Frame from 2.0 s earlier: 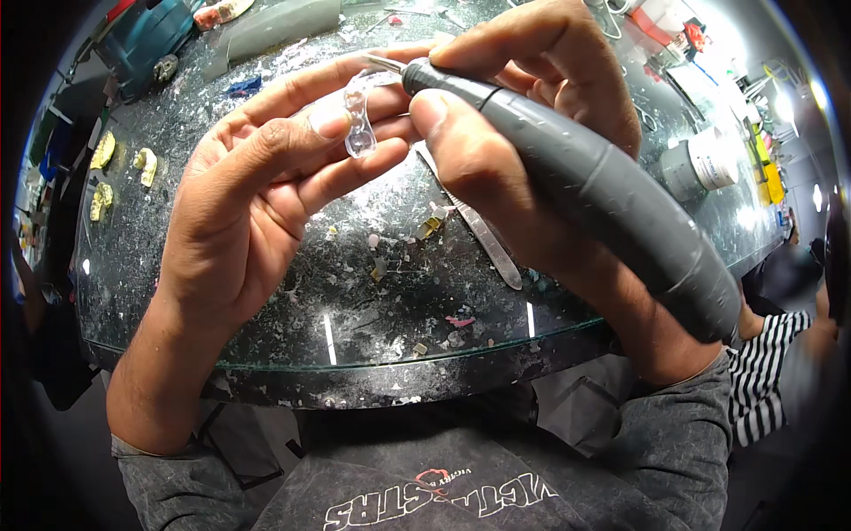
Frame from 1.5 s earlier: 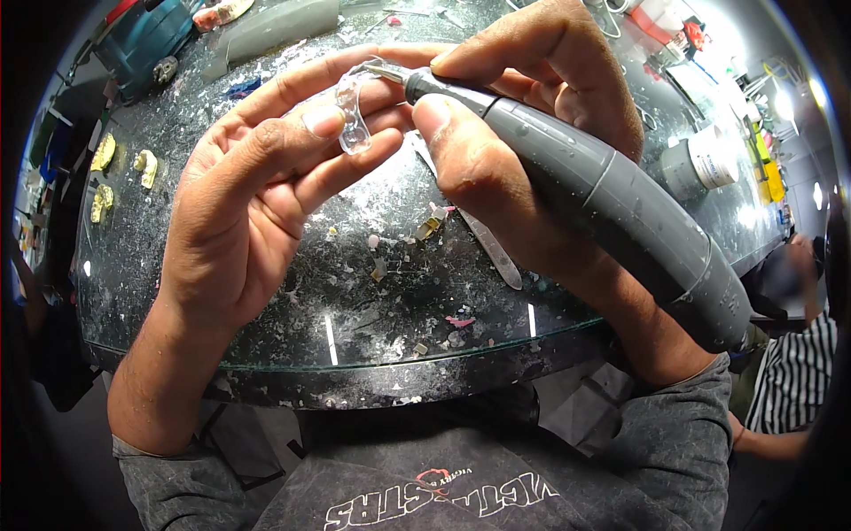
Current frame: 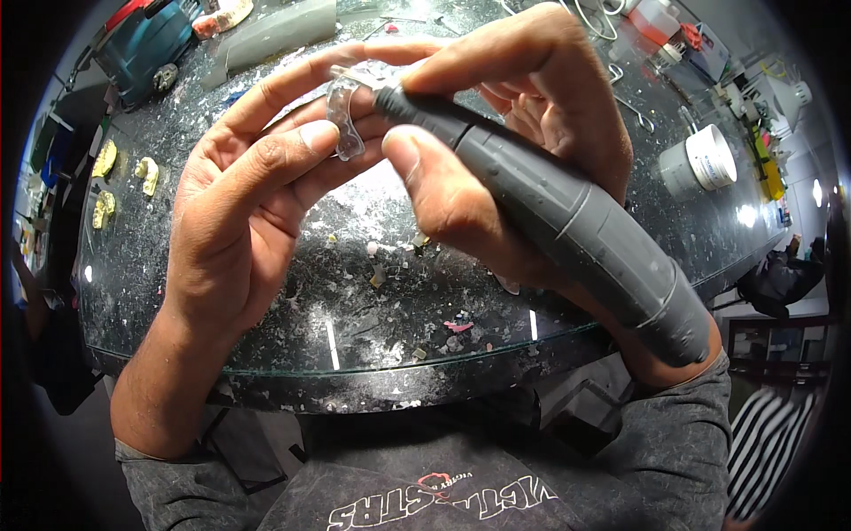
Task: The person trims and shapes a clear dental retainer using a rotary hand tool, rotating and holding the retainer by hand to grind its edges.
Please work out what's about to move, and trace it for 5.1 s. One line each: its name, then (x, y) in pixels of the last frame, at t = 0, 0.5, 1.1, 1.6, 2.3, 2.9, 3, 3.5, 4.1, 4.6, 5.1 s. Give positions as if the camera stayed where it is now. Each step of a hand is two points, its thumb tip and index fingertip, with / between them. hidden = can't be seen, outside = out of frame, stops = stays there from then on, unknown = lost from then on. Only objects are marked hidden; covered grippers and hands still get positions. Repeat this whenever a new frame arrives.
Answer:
clear dental retainer: (344, 101) (342, 97) (343, 101) (338, 103) (337, 133) (364, 108) (360, 96) (329, 107) (313, 124) stops
gray rotary hand tool: (551, 206) (554, 208) (537, 211) (552, 208) (542, 177) (584, 168) (585, 168) (549, 192) (535, 245) (508, 251) (489, 273)
left hand: (312, 119)/(344, 60) (320, 133)/(344, 49) (299, 113)/(339, 65) (302, 115)/(345, 63) (317, 123)/(361, 92) (323, 144)/(359, 59) (336, 148)/(365, 58) (341, 132)/(372, 76) (336, 152)/(339, 99) (325, 139)/(340, 102) (318, 161)/(334, 101)
right hand: (396, 131)/(465, 54) (375, 213)/(453, 93) (366, 156)/(419, 70) (381, 179)/(422, 85) (388, 139)/(409, 28) (438, 100)/(448, 36) (441, 105)/(452, 37) (407, 187)/(440, 46) (337, 231)/(393, 112) (344, 214)/(375, 131) (351, 219)/(356, 167)

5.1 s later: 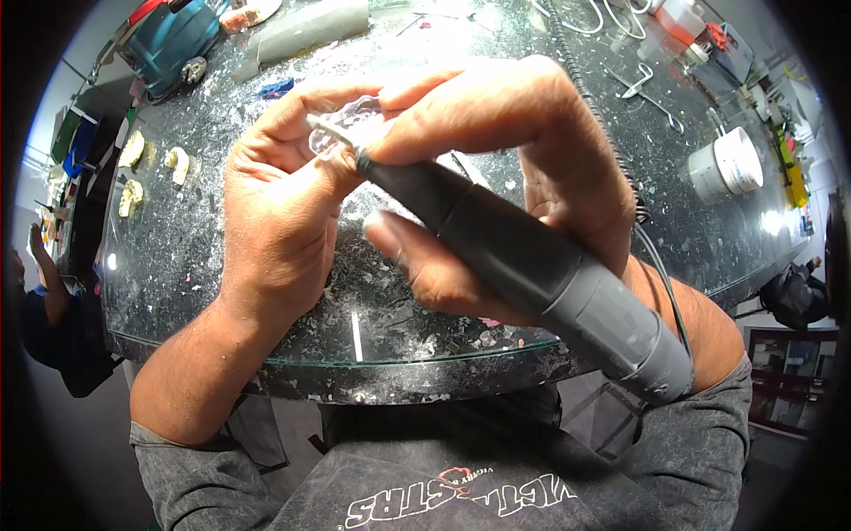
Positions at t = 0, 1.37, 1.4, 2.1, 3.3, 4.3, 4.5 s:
clear dental retainer: (347, 119) (348, 118) (346, 118) (349, 116) (340, 114) (382, 89) (397, 74)
gray rotary hand tool: (529, 265) (533, 276) (528, 278) (555, 254) (576, 244) (610, 125) (622, 120)
left hand: (358, 151)/(371, 94) (373, 152)/(366, 75) (372, 152)/(365, 74) (370, 146)/(360, 86) (377, 164)/(362, 68) (400, 136)/(402, 67) (340, 94)/(385, 61)
right hand: (391, 209)/(402, 156) (423, 211)/(418, 147) (427, 210)/(422, 146) (394, 193)/(438, 126) (406, 206)/(452, 119) (456, 108)/(450, 45) (464, 87)/(462, 30)

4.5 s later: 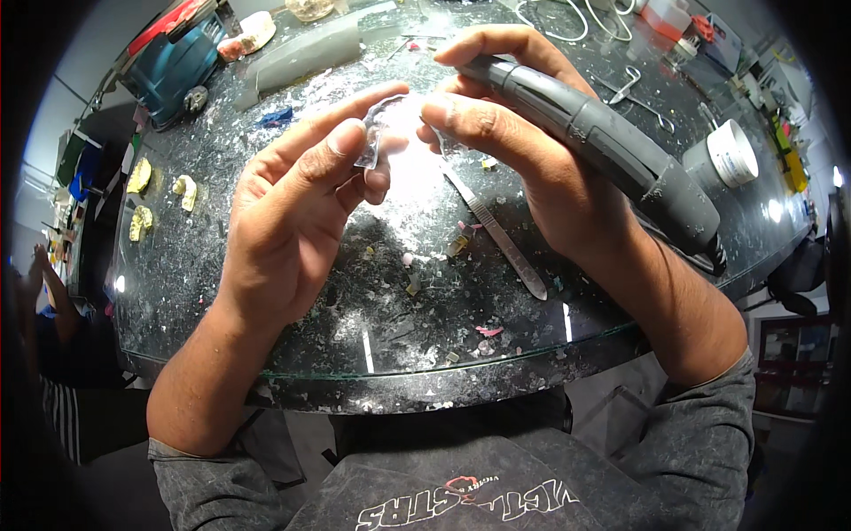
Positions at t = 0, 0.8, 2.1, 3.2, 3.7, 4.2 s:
clear dental retainer: (388, 106) (388, 125) (394, 107) (379, 123) (383, 124) (385, 127)
gray rotary hand tool: (601, 133) (597, 146) (622, 150) (573, 231) (588, 225) (576, 236)
left hand: (336, 130)/(377, 91) (326, 124)/(368, 92) (332, 147)/(348, 98) (349, 162)/(325, 117) (342, 158)/(328, 107) (353, 164)/(309, 68)
right hand: (450, 115)/(446, 58) (438, 113)/(437, 58) (466, 134)/(507, 64) (415, 236)/(492, 122) (419, 246)/(485, 109) (415, 217)/(466, 139)

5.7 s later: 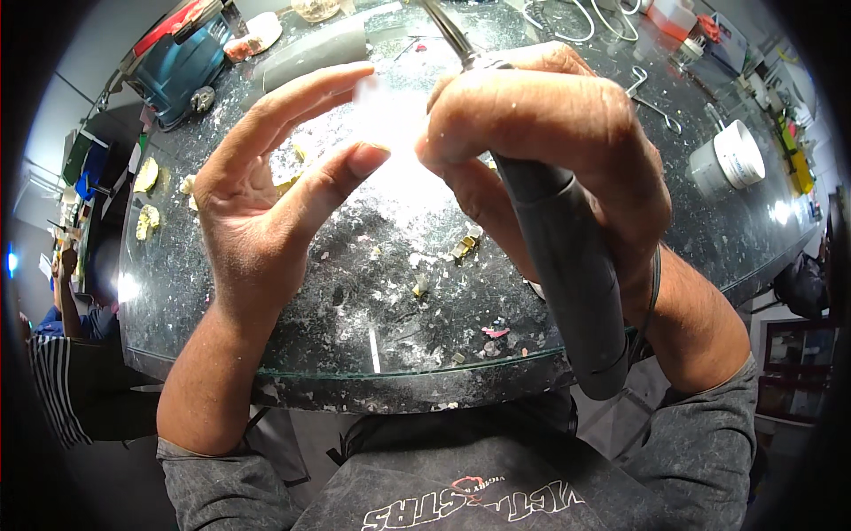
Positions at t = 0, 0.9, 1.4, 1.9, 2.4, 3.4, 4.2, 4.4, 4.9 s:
clear dental retainer: (391, 119) (364, 136) (364, 119) (384, 131) (377, 127) (381, 131) (354, 110) (364, 121) (372, 107)
gray rotary hand tool: (558, 232) (516, 252) (597, 238) (550, 263) (553, 270) (541, 274) (546, 234) (539, 247) (516, 283)
left hand: (356, 154)/(343, 75) (311, 120)/(362, 86) (339, 143)/(371, 93) (351, 160)/(368, 106) (357, 156)/(374, 107) (365, 168)/(373, 117) (332, 137)/(327, 100) (349, 150)/(335, 117) (357, 157)/(337, 126)
right hand: (437, 152)/(460, 127) (427, 171)/(407, 164) (452, 198)/(427, 122) (428, 198)/(429, 143) (439, 203)/(437, 151) (443, 188)/(430, 153) (450, 165)/(441, 115) (444, 173)/(439, 122) (408, 238)/(401, 165)

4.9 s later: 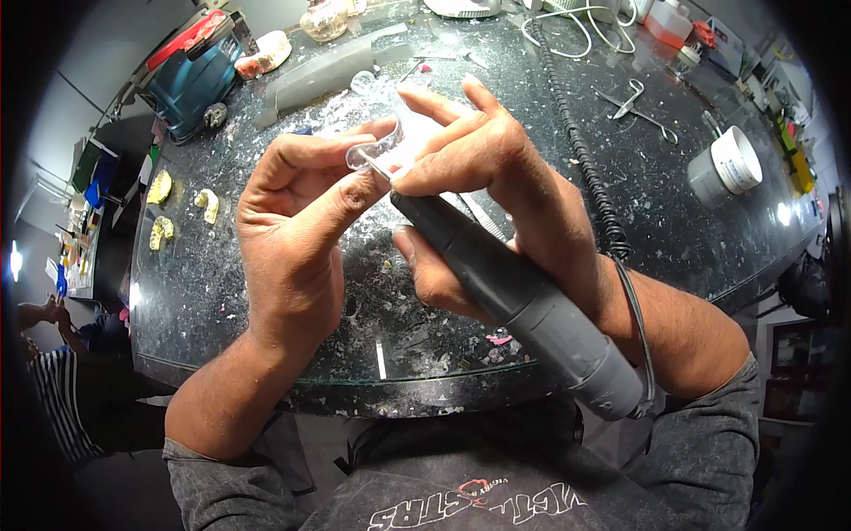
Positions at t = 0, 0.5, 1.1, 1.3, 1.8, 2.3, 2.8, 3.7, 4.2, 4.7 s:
clear dental retainer: (384, 131) (382, 135) (376, 136) (375, 140) (376, 152) (375, 151) (374, 156) (401, 142) stops
gray rotary hand tool: (516, 292) (526, 278) (559, 240) (559, 241) (540, 270) (544, 276) (535, 284) (560, 222) (558, 229) (558, 232)
left hand: (371, 178)/(352, 148) (370, 179)/(352, 159) (379, 166)/(354, 123) (376, 165)/(362, 128) (372, 179)/(355, 139) (375, 179)/(355, 140) (376, 181)/(353, 152) (386, 162)/(381, 128) (372, 170)/(362, 134) (374, 169)/(369, 133)
right hand: (418, 252)/(412, 186) (402, 256)/(401, 178) (429, 210)/(450, 126) (441, 203)/(452, 132) (415, 228)/(422, 168) (411, 228)/(429, 171) (418, 243)/(424, 186) (448, 176)/(445, 106) (445, 170)/(448, 113) (446, 172)/(449, 117)

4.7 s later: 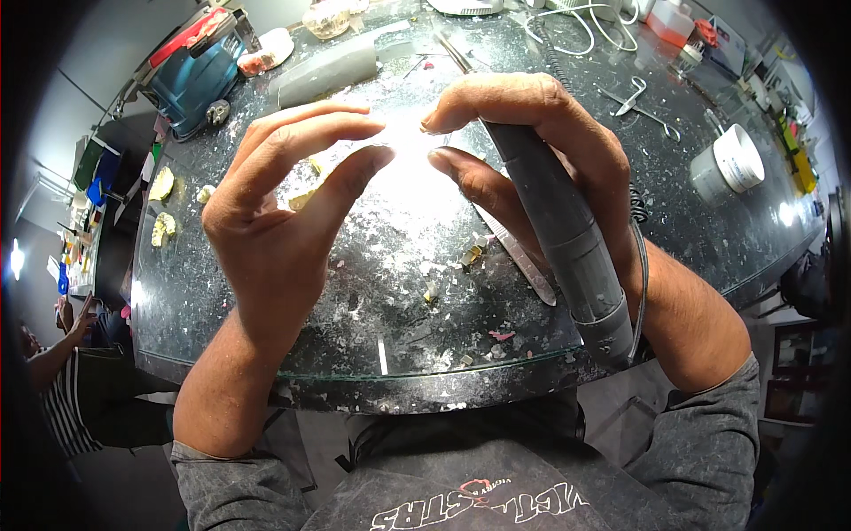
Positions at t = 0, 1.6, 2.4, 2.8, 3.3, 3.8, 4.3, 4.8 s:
clear dental retainer: (408, 138) (398, 154) (395, 149) (393, 146) (389, 141) (388, 147) stops
gray rotary hand tool: (561, 226) (575, 228) (574, 237) (562, 233) (566, 239) (554, 239) stops
left hand: (377, 164)/(372, 128) (351, 148)/(396, 117) (363, 151)/(387, 112) (365, 149)/(381, 106) (359, 149)/(373, 99) (359, 146)/(380, 103) stops
right hand: (449, 167)/(452, 111) (470, 162)/(468, 104) (465, 191)/(457, 130) (465, 190)/(453, 132) (466, 196)/(453, 139) (459, 191)/(445, 131) (435, 185)/(446, 146) (435, 188)/(451, 144)

